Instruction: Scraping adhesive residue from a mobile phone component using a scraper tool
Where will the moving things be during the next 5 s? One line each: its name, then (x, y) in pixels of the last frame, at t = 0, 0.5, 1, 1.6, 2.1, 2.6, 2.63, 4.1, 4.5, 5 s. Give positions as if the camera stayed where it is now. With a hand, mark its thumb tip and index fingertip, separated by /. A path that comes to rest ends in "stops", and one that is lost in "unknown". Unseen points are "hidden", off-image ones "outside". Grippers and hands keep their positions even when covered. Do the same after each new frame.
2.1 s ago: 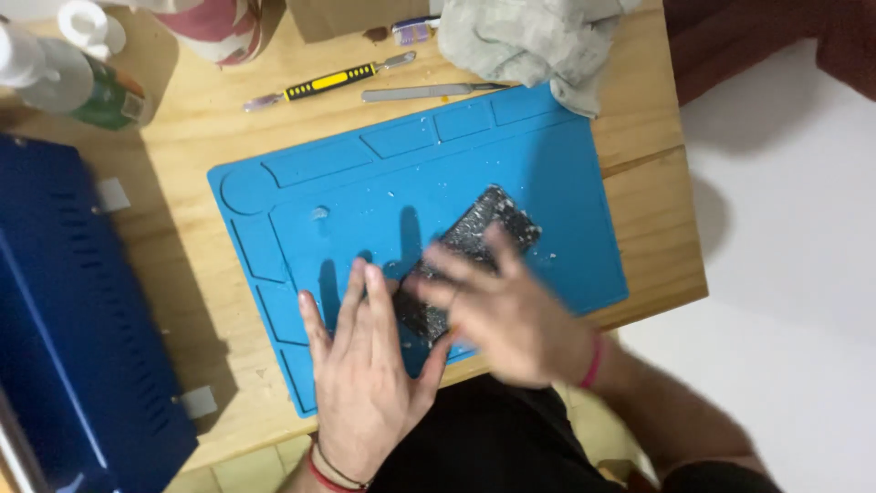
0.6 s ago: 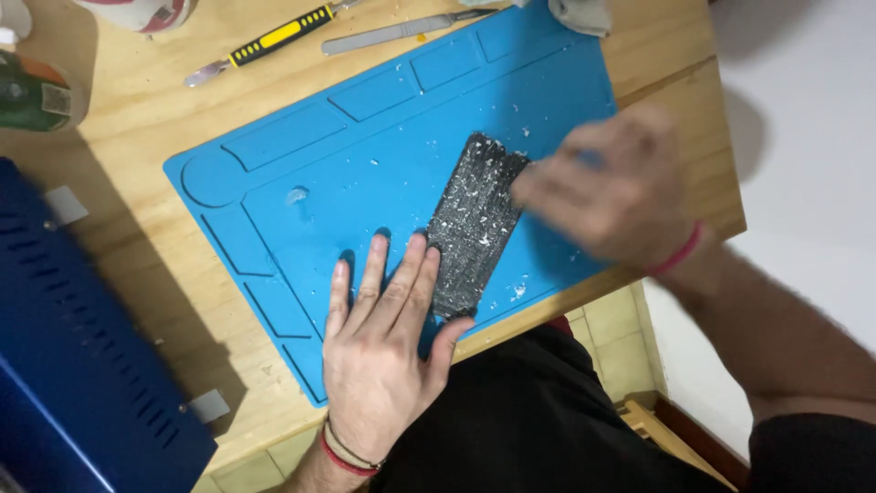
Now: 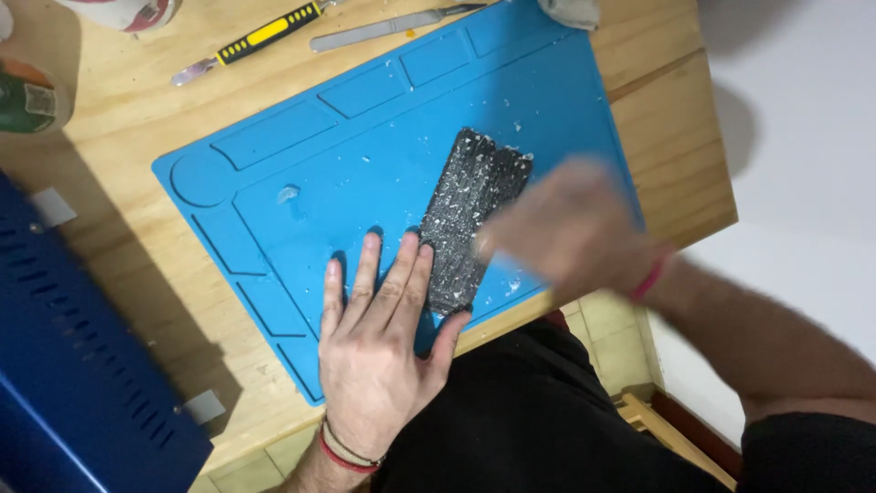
black phone screen panel with adhesive residue: (471, 220) (472, 218) (457, 209) stops
small yellow scraper: hidden hidden (501, 199) (498, 202) (473, 261) (478, 231) (479, 231) hidden hidden hidden
left hand: (468, 309)/(427, 245) (471, 307)/(427, 243) (459, 298)/(414, 238) stops
right hand: (536, 328)/(477, 237) (509, 194)/(521, 213) (504, 183)/(487, 193) (508, 163)/(498, 185) (459, 227)/(471, 247) (456, 203)/(478, 222) (459, 199)/(478, 223) (450, 282)/(474, 279) (479, 246)/(481, 271) (526, 157)/(529, 188)

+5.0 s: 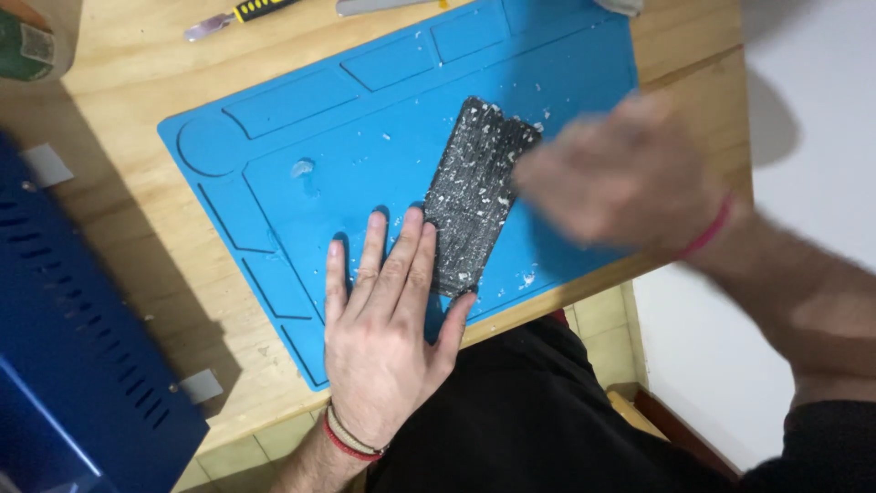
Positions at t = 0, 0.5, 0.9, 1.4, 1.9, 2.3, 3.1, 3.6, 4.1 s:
right hand: (557, 144)/(556, 178) (468, 275)/(501, 286) (509, 214)/(534, 253) (511, 218)/(520, 224) (505, 223)/(521, 255) (558, 119)/(539, 147) (493, 225)/(507, 257) (528, 166)/(518, 179) (465, 279)/(465, 267)

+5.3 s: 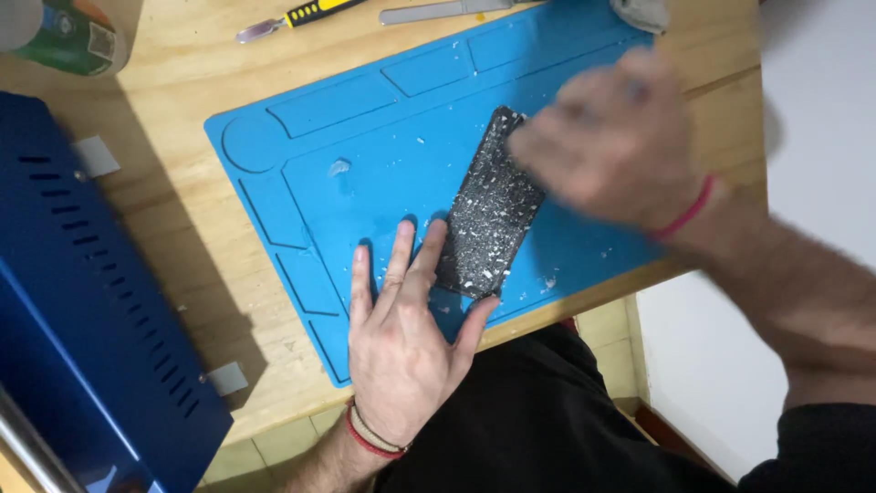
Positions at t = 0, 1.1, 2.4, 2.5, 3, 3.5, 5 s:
black phone screen panel with adhesive residue: (494, 205) (507, 203) (515, 205) (514, 206) (512, 202) stops
small yellow scraper: hidden hidden (653, 59) (661, 44) (731, 24) stops
left hand: (500, 295)/(436, 231) (505, 306)/(436, 258) (513, 298)/(447, 246) (513, 299)/(444, 248) (515, 298)/(438, 245) (514, 299)/(437, 245) (508, 293)/(442, 234)
right hand: (529, 118)/(531, 140) (610, 85)/(601, 110) (592, 34)/(636, 29) (638, 13)/(641, 18) (521, 340)/(475, 246) (557, 230)/(600, 79) (552, 192)/(560, 54)

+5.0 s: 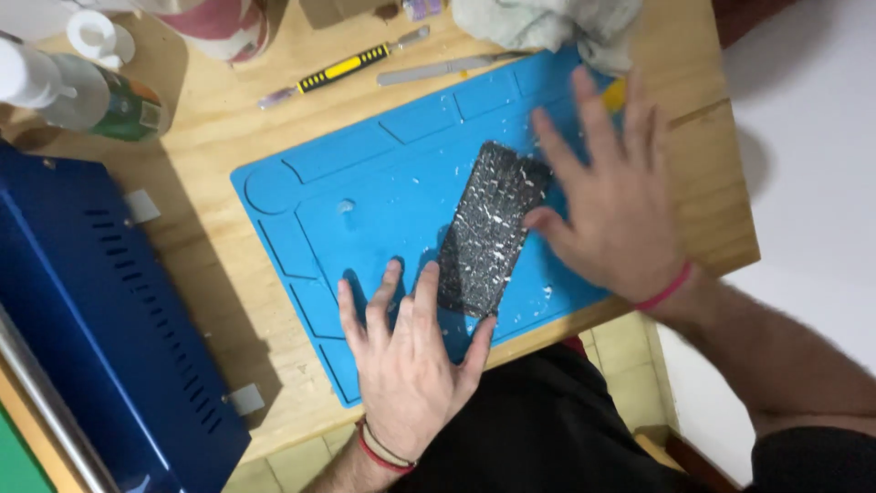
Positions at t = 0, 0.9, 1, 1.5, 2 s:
left hand: (494, 317)/(431, 265) (496, 318)/(430, 266) (495, 316)/(429, 261) (501, 310)/(426, 252) (500, 310)/(399, 249)
right hand: (525, 226)/(530, 104) (524, 388)/(470, 291) (545, 274)/(529, 174) (538, 367)/(478, 273) (539, 388)/(472, 285)

